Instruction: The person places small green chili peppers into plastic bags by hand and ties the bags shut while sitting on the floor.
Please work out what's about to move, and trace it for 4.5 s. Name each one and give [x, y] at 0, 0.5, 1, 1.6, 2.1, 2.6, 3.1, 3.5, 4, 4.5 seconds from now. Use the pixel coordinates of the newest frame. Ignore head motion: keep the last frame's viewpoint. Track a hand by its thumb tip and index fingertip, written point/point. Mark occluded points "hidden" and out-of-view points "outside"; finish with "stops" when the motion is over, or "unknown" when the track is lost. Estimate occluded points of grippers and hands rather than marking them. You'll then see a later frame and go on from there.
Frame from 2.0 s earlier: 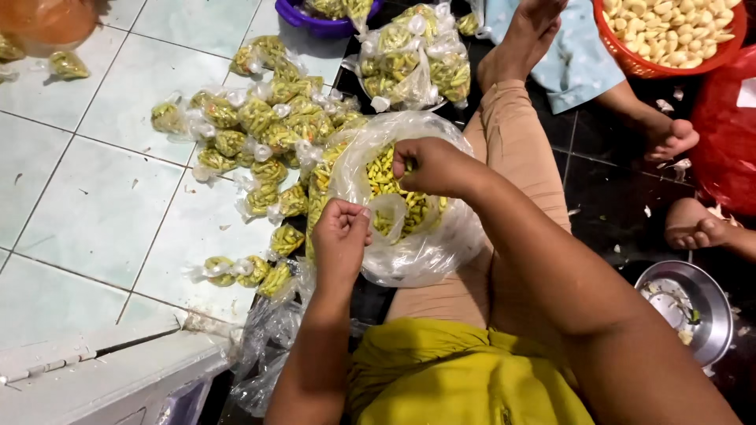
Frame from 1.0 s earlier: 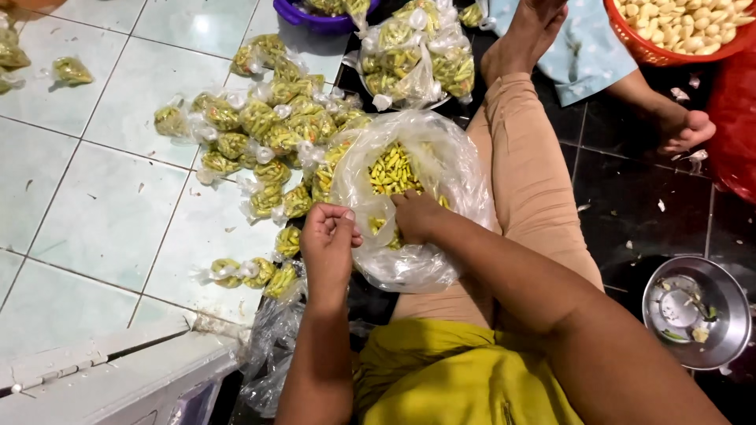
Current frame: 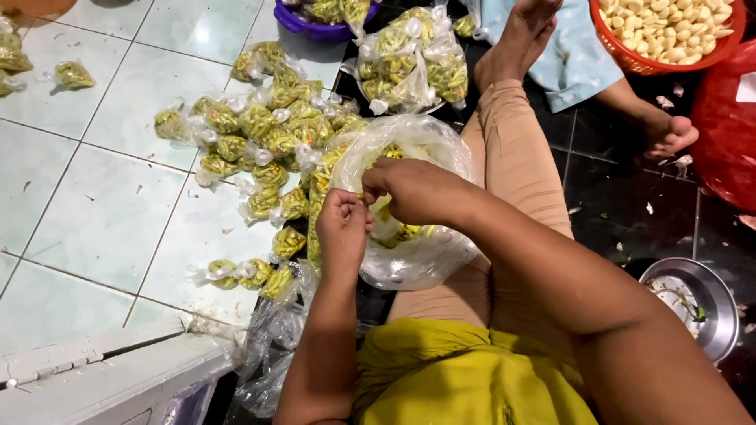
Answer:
small clear bag of chilies: [382, 224] [379, 213] [398, 211] [429, 243] [479, 277] [432, 280] [408, 222] [430, 273] [438, 257] [441, 229]
left hand: [359, 203]/[361, 202] [355, 202]/[356, 201] [392, 218]/[369, 170] [444, 264]/[435, 244] [497, 302]/[494, 294] [455, 278]/[453, 288] [411, 203]/[411, 202] [439, 246]/[441, 243] [434, 241]/[440, 232] [448, 264]/[439, 262]
right hand: [400, 201]/[377, 202] [413, 177]/[393, 168] [403, 207]/[390, 200] [431, 253]/[426, 225] [513, 186]/[498, 218] [480, 263]/[463, 231] [443, 273]/[426, 276] [464, 255]/[467, 264] [433, 264]/[443, 248] [450, 242]/[453, 244]

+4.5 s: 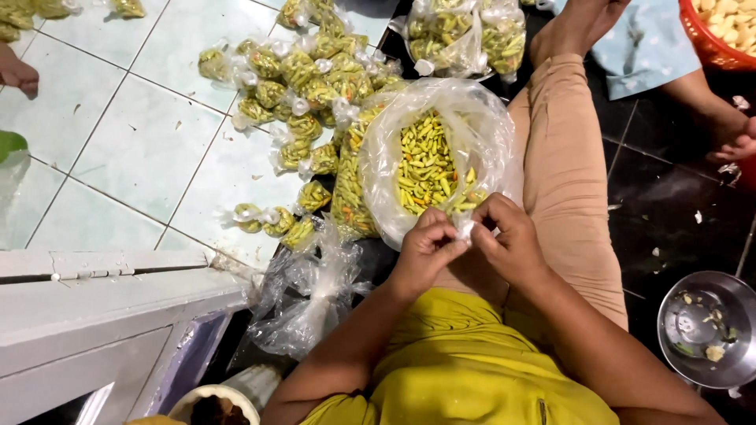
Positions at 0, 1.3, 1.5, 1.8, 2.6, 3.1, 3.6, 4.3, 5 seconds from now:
small clear bag of chilies: [464, 210] [316, 160] stops
bundle of empty clear plastic bags: [313, 293] [336, 272] [368, 272] [416, 289] [334, 284] [323, 288] stops
small clear bag of chilies: hidden hidden hidden hidden [536, 211] [542, 240] [513, 213] [509, 215] [456, 225]
left hand: [467, 244]/[459, 243] [319, 260]/[321, 237] [340, 265]/[344, 235] [397, 287]/[406, 236] [310, 267]/[308, 225] [480, 265]/[483, 265] [412, 229]/[416, 237] [453, 242]/[443, 236] [436, 228]/[439, 233]
right hand: [473, 223]/[475, 225] [467, 229]/[469, 227] [456, 239]/[437, 244] [443, 250]/[442, 254] [570, 182]/[569, 183] [612, 185]/[608, 182] [619, 161]/[613, 178] [532, 205]/[551, 206] [477, 230]/[483, 218]

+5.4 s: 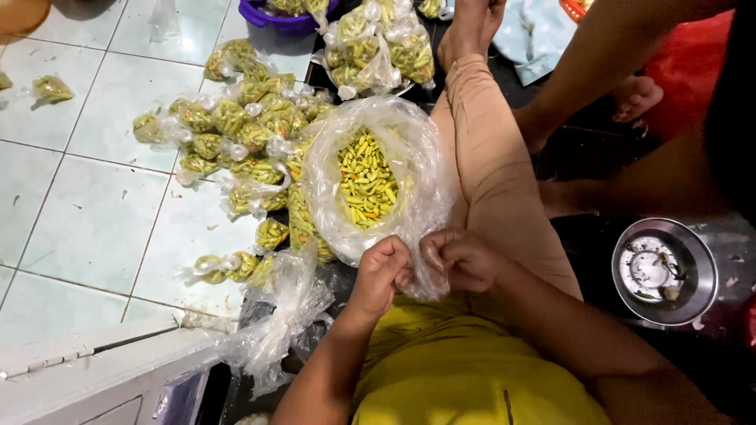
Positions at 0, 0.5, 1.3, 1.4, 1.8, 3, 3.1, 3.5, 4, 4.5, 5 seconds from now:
small clear bag of chilies: [422, 262] [403, 232] [403, 235] [398, 225] [407, 220] [307, 213] [310, 211] [313, 210] [345, 194] [361, 187] [334, 197]
left hand: [404, 248]/[405, 265] [393, 239]/[397, 245] [407, 248]/[391, 227] [403, 238]/[381, 214] [400, 243]/[395, 207] [350, 212]/[306, 181] [360, 215]/[310, 178] [362, 207]/[327, 181] [376, 190]/[348, 174] [391, 186]/[355, 165] [373, 200]/[325, 175]
right hand: [444, 266]/[446, 265] [420, 258]/[420, 225] [420, 245]/[420, 236] [416, 247]/[417, 239] [430, 224]/[431, 217] [380, 174]/[381, 170] [376, 192]/[370, 179] [383, 240]/[378, 225] [377, 159]/[368, 149] [366, 152]/[352, 156] [371, 202]/[363, 188]

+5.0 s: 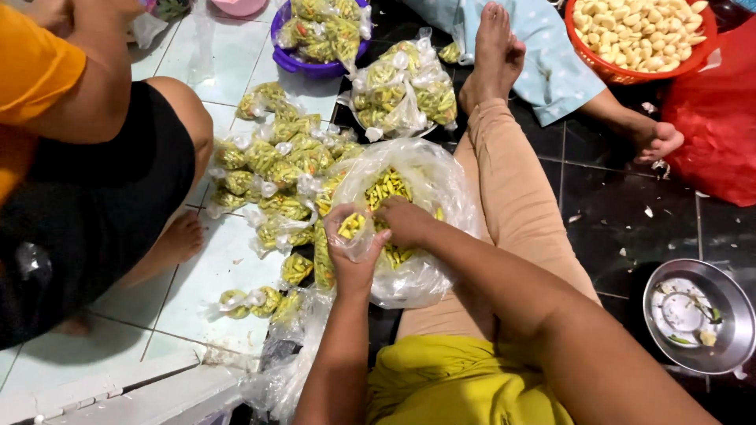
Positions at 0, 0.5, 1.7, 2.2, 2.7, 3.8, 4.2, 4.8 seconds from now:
small clear bag of chilies: [352, 230] [349, 237] [375, 205] [379, 206] [374, 207] [391, 222] [393, 225] [390, 230]
left hand: [390, 233]/[344, 209] [384, 237]/[339, 214] [400, 214]/[366, 186] [413, 217]/[369, 181] [397, 226]/[360, 189] [389, 241]/[386, 197] [376, 223]/[372, 216] [373, 229]/[370, 219]
right hand: [384, 234]/[376, 220] [388, 266]/[384, 254] [383, 188]/[367, 183] [390, 185]/[365, 188] [392, 204]/[393, 203] [402, 218]/[409, 219] [409, 214]/[411, 212] [409, 216]/[409, 213]

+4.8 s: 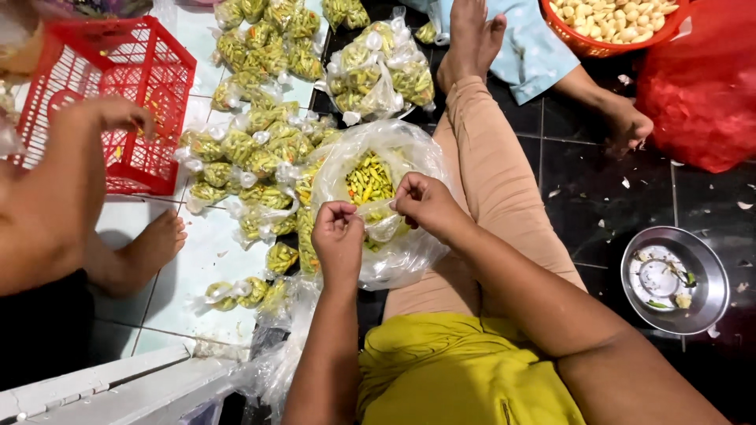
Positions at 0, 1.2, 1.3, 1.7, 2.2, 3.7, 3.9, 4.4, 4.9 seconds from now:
small clear bag of chilies: [378, 221] hidden hidden [361, 229] [361, 232] [450, 322] [426, 312] [389, 297] [360, 259]
right hand: [397, 206]/[397, 202] [400, 213]/[396, 209] [402, 209]/[397, 204] [373, 203]/[364, 194] [358, 212]/[349, 199] [530, 193]/[508, 237] [585, 187]/[543, 225] [440, 280]/[424, 265] [418, 295]/[420, 315]

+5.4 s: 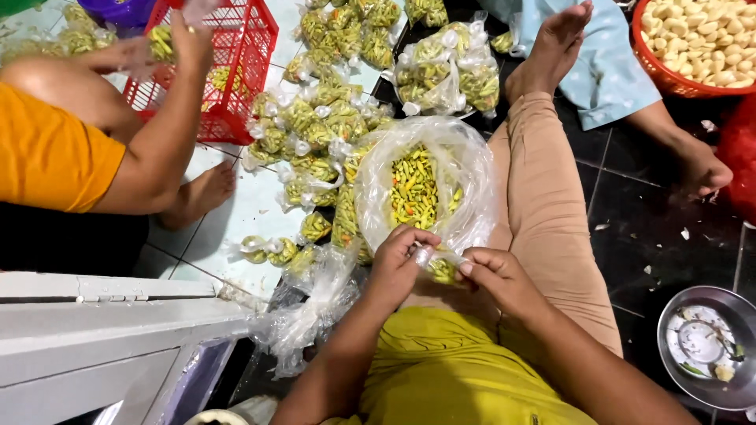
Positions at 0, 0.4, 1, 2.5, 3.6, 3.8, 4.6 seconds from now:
bundle of empty clear plastic bags: [310, 309] [310, 309] [310, 309] [310, 309] [326, 265] [392, 283] [317, 306]
small clear bag of chilies: [441, 266] [453, 259] [462, 264] [306, 182] stops
left hand: [432, 251]/[439, 247] [447, 250]/[450, 247] [464, 263]/[462, 275] unknown
right hand: [462, 268]/[461, 282] [442, 268]/[455, 260] [469, 252]/[469, 259] [497, 215]/[498, 217] [466, 256]/[460, 251] [442, 276]/[440, 276] [557, 211]/[544, 209]

